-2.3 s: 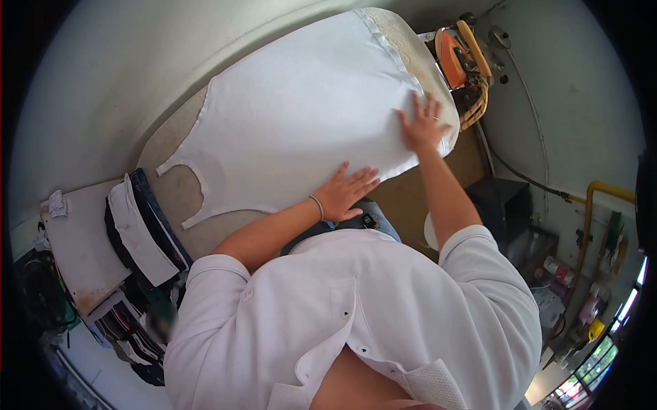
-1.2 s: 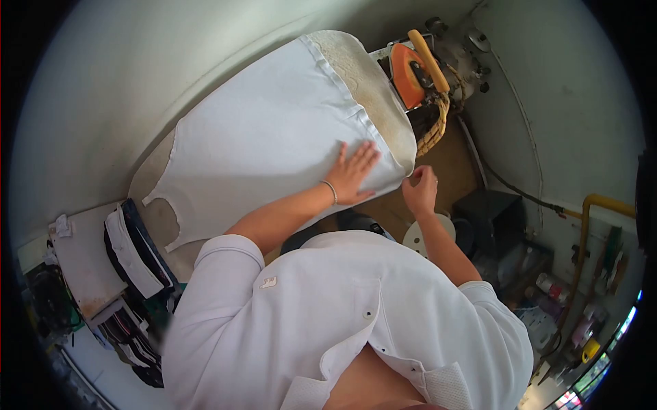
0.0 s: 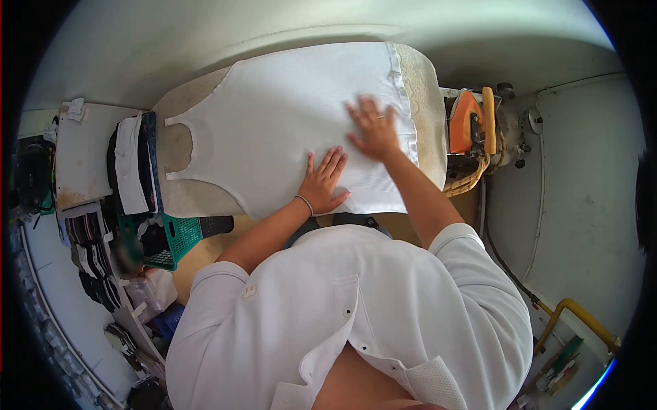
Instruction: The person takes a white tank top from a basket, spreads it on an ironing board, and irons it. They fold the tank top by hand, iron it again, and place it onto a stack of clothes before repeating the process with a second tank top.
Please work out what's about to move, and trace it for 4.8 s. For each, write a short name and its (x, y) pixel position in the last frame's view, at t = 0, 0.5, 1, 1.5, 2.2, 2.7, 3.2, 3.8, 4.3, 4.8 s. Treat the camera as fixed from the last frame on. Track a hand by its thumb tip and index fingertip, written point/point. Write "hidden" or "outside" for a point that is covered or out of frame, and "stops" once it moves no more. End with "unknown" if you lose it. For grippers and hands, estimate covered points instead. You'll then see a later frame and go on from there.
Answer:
orange steam iron with hose: (470, 122) (470, 122) (472, 139) (290, 182) (185, 188) (316, 152) (278, 186) (438, 186) (305, 158) (224, 164)
right hand: (350, 132)/(352, 101) (381, 122)/(400, 94) (485, 117)/(482, 132) (281, 168)/(292, 162) (163, 192)/(174, 178) (300, 142)/(319, 126) (264, 188)/(273, 173) (444, 172)/(447, 176) (297, 139)/(316, 127) (214, 161)/(220, 151)

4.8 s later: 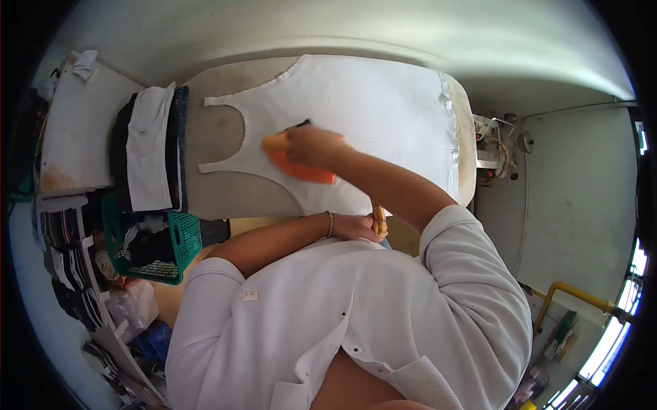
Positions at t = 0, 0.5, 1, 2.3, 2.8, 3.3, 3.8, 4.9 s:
white tank top: (354, 128) (354, 128) (354, 128) (354, 128) (343, 134) (344, 141) (344, 141) (344, 116)
orange steam iron with hose: (300, 157) (465, 139) (276, 99) (468, 163) (491, 145) (491, 140) stops
left hand: (380, 238)/(390, 220) (440, 211)/(441, 210) (362, 166)/(373, 162) (411, 206)/(427, 191) (305, 200)/(296, 202) (308, 217)/(300, 214) (316, 227)/(316, 212) (308, 120)/(301, 118)
right hand: (297, 150)/(299, 141) (470, 123)/(472, 127) (270, 86)/(270, 80) (481, 154)/(479, 150) (501, 133)/(508, 133) (436, 216)/(442, 198) (432, 213)/(433, 207) (463, 131)/(453, 131)

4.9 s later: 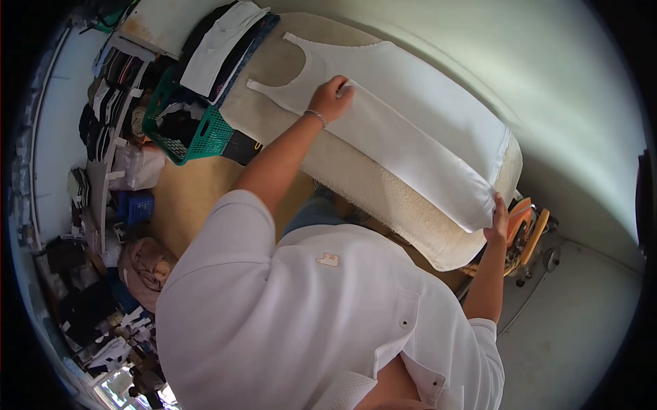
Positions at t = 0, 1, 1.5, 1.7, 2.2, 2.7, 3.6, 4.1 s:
left hand: (350, 89)/(347, 86) (363, 82)/(359, 77) (365, 78)/(360, 71) (367, 84)/(367, 71) (287, 142)/(306, 113) (268, 111)/(288, 84) (367, 113)/(377, 83) (391, 48)/(385, 33)
right hand: (495, 195)/(487, 191) (490, 187)/(489, 182) (496, 176)/(497, 179) (496, 176)/(503, 180) (382, 100)/(382, 95) (324, 112)/(331, 93) (449, 194)/(478, 198) (502, 139)/(519, 145)

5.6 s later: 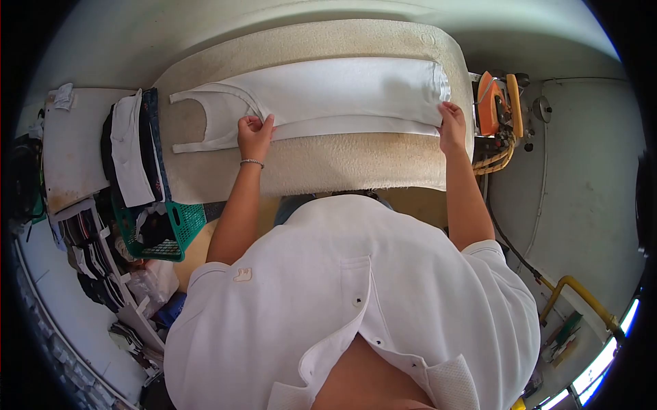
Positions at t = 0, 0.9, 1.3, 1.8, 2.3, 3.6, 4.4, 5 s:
white tank top: (328, 97) (336, 101) (327, 100) (295, 100) (283, 100) (286, 103) (283, 104) (310, 80)
left hand: (267, 114)/(257, 115) (267, 128)/(252, 120) (306, 93)/(301, 66) (205, 90)/(206, 71) (187, 110)/(191, 101) (182, 130)/(169, 112) (176, 141)/(178, 147) (244, 98)/(255, 78)
right hand: (439, 107)/(444, 100) (441, 119)/(454, 96) (404, 84)/(417, 64) (328, 82)/(330, 52) (239, 109)/(236, 78) (392, 72)/(421, 57) (183, 152)/(173, 120) (217, 106)/(249, 19)

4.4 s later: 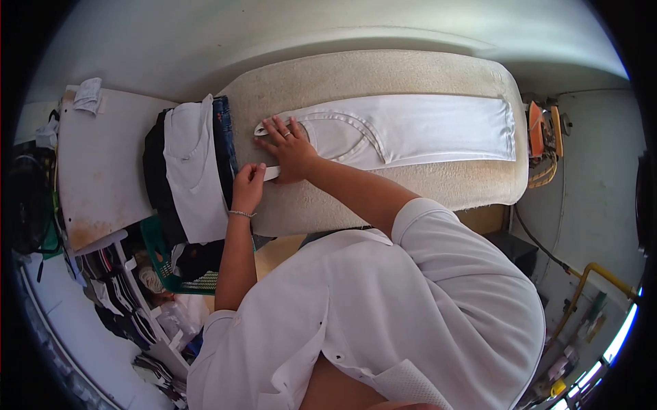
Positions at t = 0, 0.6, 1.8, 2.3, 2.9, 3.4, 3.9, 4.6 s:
white tank top: (390, 130) (466, 119) (469, 124) (470, 127) stops
orange steam iron with hose: (541, 130) (541, 130) (541, 130) (541, 130) (541, 131) (533, 140) (440, 116) (489, 106)
left hand: (263, 163)/(262, 170) (387, 123)/(379, 101) (495, 145)/(493, 103) (508, 138)/(515, 104) (451, 131)/(440, 94) (438, 159)/(417, 114) (320, 220)/(291, 200) (322, 254)/(316, 248)
right hand: (275, 176)/(259, 138) (497, 151)/(482, 67) (517, 115)/(515, 103) (514, 138)/(516, 137) (559, 130)/(565, 128) (544, 137)/(543, 127) (450, 105)/(452, 102) (504, 100)/(499, 89)

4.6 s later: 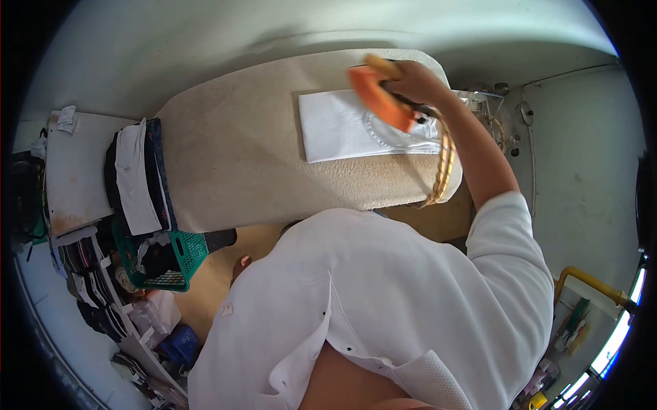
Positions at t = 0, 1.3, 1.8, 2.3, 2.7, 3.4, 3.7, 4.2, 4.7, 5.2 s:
white tank top: (359, 126) (359, 126) (373, 123) (382, 117) (308, 183) (124, 209) (119, 186) (131, 183) (129, 182) (121, 186)
orange steam iron with hose: (383, 94) (456, 147) (476, 129) (478, 125) (478, 125) hidden hidden hidden hidden hidden
left hand: (255, 255)/(251, 250) (283, 146)/(280, 138) (309, 137)/(300, 138) (323, 115)/(323, 121) (252, 214)/(258, 200) (140, 259)/(138, 248) (130, 230)/(131, 228) (131, 232)/(137, 235) (134, 233)/(139, 236) (123, 233)/(131, 234)
right hand: (388, 83)/(389, 72) (468, 138)/(471, 135) (484, 118)/(490, 118) (416, 148)/(405, 143) (312, 162)/(290, 170) (100, 133)/(101, 143) (102, 117)/(104, 127) (122, 109)/(124, 117) (121, 111)/(122, 119) (116, 117)/(117, 123)

